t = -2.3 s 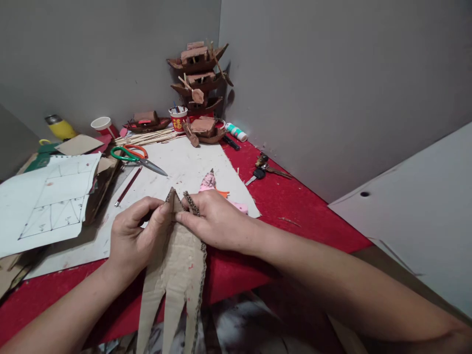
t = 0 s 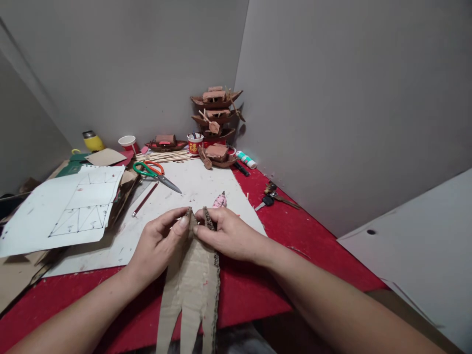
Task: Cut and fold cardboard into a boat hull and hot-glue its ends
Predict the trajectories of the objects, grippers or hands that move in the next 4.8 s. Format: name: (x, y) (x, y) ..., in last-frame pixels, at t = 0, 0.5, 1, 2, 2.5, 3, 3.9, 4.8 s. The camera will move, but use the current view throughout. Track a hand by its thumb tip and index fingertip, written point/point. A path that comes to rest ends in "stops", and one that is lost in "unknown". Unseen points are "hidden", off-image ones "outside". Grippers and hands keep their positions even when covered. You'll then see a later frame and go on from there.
notched cardboard hull piece: (193, 278) (192, 280) (192, 281) (194, 281) (190, 287) (198, 294) (194, 288) (196, 281)
left hand: (187, 221)/(193, 210) (188, 225)/(194, 209) (187, 225)/(192, 211) (187, 228)/(189, 224) (189, 230)/(193, 232) (192, 229)/(195, 231) (190, 229)/(193, 230) (190, 227)/(189, 231)
right hand: (196, 227)/(199, 236) (191, 224)/(192, 232) (192, 225)/(188, 231) (194, 222)/(191, 226) (197, 225)/(195, 233) (195, 225)/(190, 220) (196, 219)/(193, 215) (198, 228)/(200, 237)

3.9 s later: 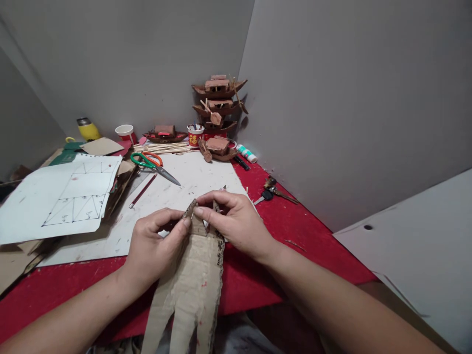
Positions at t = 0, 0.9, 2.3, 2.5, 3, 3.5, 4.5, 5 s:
notched cardboard hull piece: (192, 278) (194, 271) (193, 275) (193, 280) (194, 281) (193, 271) (184, 264) (152, 265)
pink hot glue gun: (221, 194) (221, 194) (221, 194) (221, 194) (221, 194) (221, 194) (232, 197) (259, 194)
left hand: (189, 221)/(192, 221) (189, 219)/(188, 223) (184, 215)/(187, 218) (179, 214)/(185, 220) (182, 216)/(186, 224) (185, 218)/(188, 218) (176, 213)/(176, 221) (177, 208)/(188, 214)
right hand: (196, 211)/(192, 206) (197, 219)/(199, 228) (192, 220)/(195, 229) (190, 223)/(193, 231) (190, 221)/(197, 233) (199, 213)/(197, 216) (241, 202)/(241, 193) (253, 202)/(244, 215)

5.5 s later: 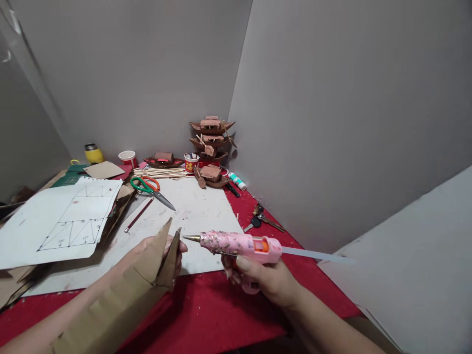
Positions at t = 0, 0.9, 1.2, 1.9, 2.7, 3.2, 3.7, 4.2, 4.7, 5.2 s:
notched cardboard hull piece: (122, 303) (172, 291) (173, 292) (174, 294) (175, 295) (173, 294) (172, 301) (175, 311) (168, 316) (171, 316)
pink hot glue gun: (242, 247) (218, 261) (217, 259) (214, 263) (212, 268) (226, 255) (227, 225) (216, 234) stops
left hand: (175, 241)/(185, 252) (167, 240)/(169, 240) (168, 242)/(169, 242) (168, 243)/(170, 243) (169, 244)/(170, 246) (166, 239)/(165, 245) (163, 235)/(165, 242) (168, 245)/(171, 250) stops
right hand: (233, 259)/(225, 269) (202, 270)/(213, 278) (201, 266)/(209, 275) (200, 272)/(210, 281) (197, 276)/(211, 281) (210, 256)/(216, 263) (227, 232)/(233, 232) (184, 256)/(182, 257) (183, 254)/(181, 265) (182, 252)/(182, 263)

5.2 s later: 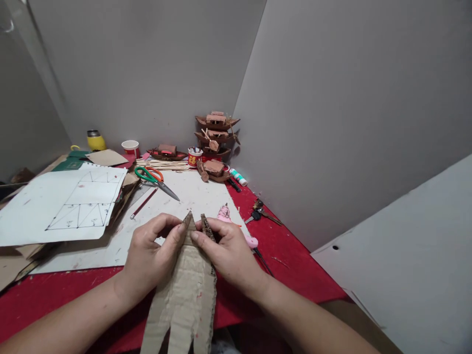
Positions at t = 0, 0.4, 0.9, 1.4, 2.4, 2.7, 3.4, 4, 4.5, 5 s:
notched cardboard hull piece: (186, 289) (187, 292) (190, 286) (194, 289) (195, 289) (196, 287) (193, 288) (195, 283) (200, 293) (199, 293)
left hand: (182, 229)/(184, 232) (184, 229)/(185, 236) (183, 228)/(187, 229) (188, 232)/(190, 237) (189, 233)/(194, 233) (187, 232)/(189, 218) (189, 235)/(191, 221) unknown
right hand: (194, 234)/(194, 243) (193, 235)/(194, 244) (197, 232)/(192, 239) (198, 235)/(192, 238) (198, 231)/(191, 236) (200, 229)/(191, 227) (199, 232)/(194, 234) (206, 227)/(203, 227) (204, 231)/(199, 232) (199, 238)/(196, 243)

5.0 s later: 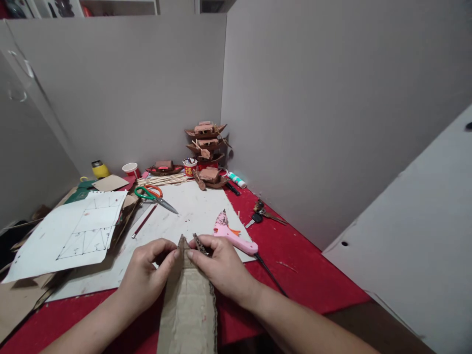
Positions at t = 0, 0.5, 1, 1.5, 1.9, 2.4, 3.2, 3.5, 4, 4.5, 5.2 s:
notched cardboard hull piece: (190, 310) (189, 312) (188, 310) (189, 313) (189, 316) (182, 308) (168, 296) (164, 299) (155, 329) (166, 325) (143, 341)
pink hot glue gun: (229, 234) (229, 234) (229, 234) (229, 234) (229, 234) (229, 234) (223, 235) (239, 219) (234, 247) (214, 244) (250, 271)
left hand: (177, 253)/(178, 259) (180, 252)/(179, 262) (177, 252)/(182, 242) (175, 250)/(179, 239) (179, 247)/(184, 255) (170, 244)/(173, 254) (165, 232)/(165, 242) (164, 231)/(164, 242) (174, 245)/(176, 258) (181, 260)/(183, 265) (176, 272)/(180, 279)
right hand: (188, 252)/(186, 258) (188, 252)/(183, 258) (187, 249)/(183, 260) (185, 249)/(180, 257) (184, 255)/(179, 264) (188, 262)/(183, 254) (228, 241)/(231, 238) (241, 228)/(240, 227) (213, 255)/(213, 262) (190, 255)/(191, 250) (238, 283)/(231, 287)

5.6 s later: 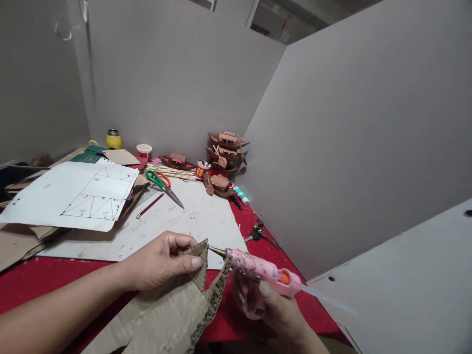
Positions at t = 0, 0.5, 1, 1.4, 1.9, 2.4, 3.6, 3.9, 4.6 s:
notched cardboard hull piece: (161, 317) (162, 317) (161, 318) (161, 319) (160, 320) (159, 320) (154, 323) (168, 306) (174, 286)
pink hot glue gun: (262, 273) (263, 278) (264, 282) (264, 284) (262, 289) (260, 293) (263, 297) (250, 274) (228, 234)
left hand: (209, 262)/(198, 273) (207, 264)/(195, 272) (206, 264)/(194, 272) (206, 265)/(195, 272) (206, 266)/(196, 273) (206, 267)/(197, 276) (205, 276)/(196, 283) (200, 249)/(197, 257) (189, 235)/(194, 241)
right hand: (257, 284)/(240, 294) (258, 293)/(248, 302) (259, 298)/(252, 308) (258, 303)/(251, 312) (258, 310)/(252, 315) (260, 317)/(252, 320) (259, 321)/(258, 320) unknown

